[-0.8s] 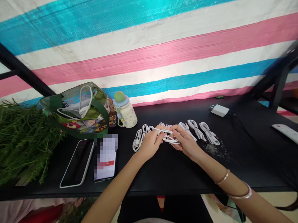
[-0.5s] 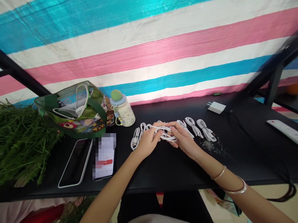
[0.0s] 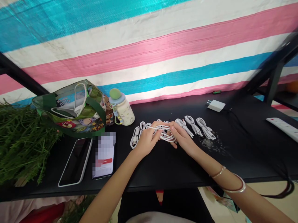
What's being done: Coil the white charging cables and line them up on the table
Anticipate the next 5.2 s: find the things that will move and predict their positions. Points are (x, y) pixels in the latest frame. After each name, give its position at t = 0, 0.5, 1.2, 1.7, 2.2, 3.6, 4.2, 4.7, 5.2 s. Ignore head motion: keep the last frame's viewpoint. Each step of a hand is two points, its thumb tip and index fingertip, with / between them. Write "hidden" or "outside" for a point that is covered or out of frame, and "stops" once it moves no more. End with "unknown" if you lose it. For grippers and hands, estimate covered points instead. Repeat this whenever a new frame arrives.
white charging cable: (165, 133) (164, 132) (165, 133) (166, 132) (165, 129) (169, 134) (171, 134) (170, 136) (168, 135)
left hand: (162, 129)/(168, 126) (159, 125)/(164, 127) (159, 125)/(165, 127) (163, 127)/(166, 123) (148, 119)/(151, 116) (171, 137)/(174, 133) (169, 135)/(167, 125) (162, 132)/(171, 123) (161, 130)/(168, 123)

